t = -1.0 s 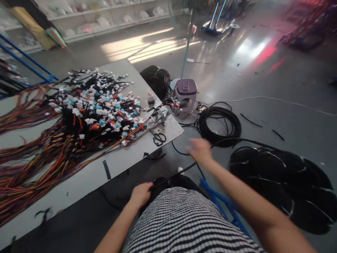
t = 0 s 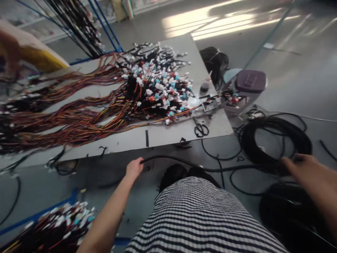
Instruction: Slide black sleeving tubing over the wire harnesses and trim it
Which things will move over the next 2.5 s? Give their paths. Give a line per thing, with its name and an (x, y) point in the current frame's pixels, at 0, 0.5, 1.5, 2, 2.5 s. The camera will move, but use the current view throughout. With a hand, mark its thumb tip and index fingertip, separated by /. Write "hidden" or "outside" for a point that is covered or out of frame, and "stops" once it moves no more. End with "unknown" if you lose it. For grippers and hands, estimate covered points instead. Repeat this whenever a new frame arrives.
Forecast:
multicolored wire harness with connectors: (161, 122) (161, 122) (161, 122) (161, 122) (181, 118)
black sleeving tubing: (205, 169) (181, 159) (215, 129) (232, 110) (227, 104)
left hand: (145, 164)/(147, 163) (160, 162)/(162, 160) (159, 105)/(161, 111) (163, 106)/(161, 113) (192, 101)/(192, 106)
right hand: (272, 146)/(266, 155) (200, 157)/(201, 160) (214, 128)/(211, 132) (230, 110)/(230, 111) (228, 104)/(226, 104)

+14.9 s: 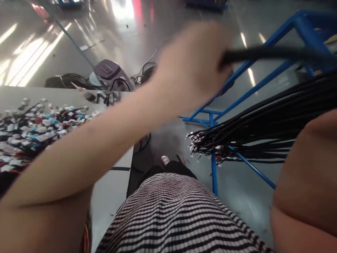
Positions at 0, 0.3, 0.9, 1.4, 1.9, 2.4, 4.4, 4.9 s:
multicolored wire harness with connectors: hidden (234, 141) (214, 130) (181, 131) hidden hidden hidden hidden

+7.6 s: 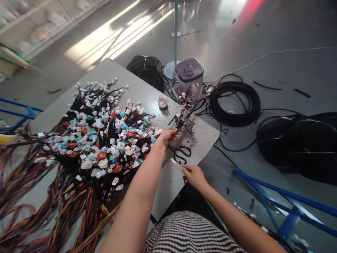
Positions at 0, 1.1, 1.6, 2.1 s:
multicolored wire harness with connectors: (174, 134) (174, 130) (172, 135) (171, 141)
thin L-shaped metal rod: (176, 163) (178, 130) stops
left hand: (177, 130)/(178, 129) (175, 124)/(177, 134) (167, 123)/(179, 133) (170, 141)/(172, 150)
right hand: (183, 167)/(180, 165) (182, 129)/(181, 132) (188, 120)/(189, 119) (189, 118)/(189, 119)

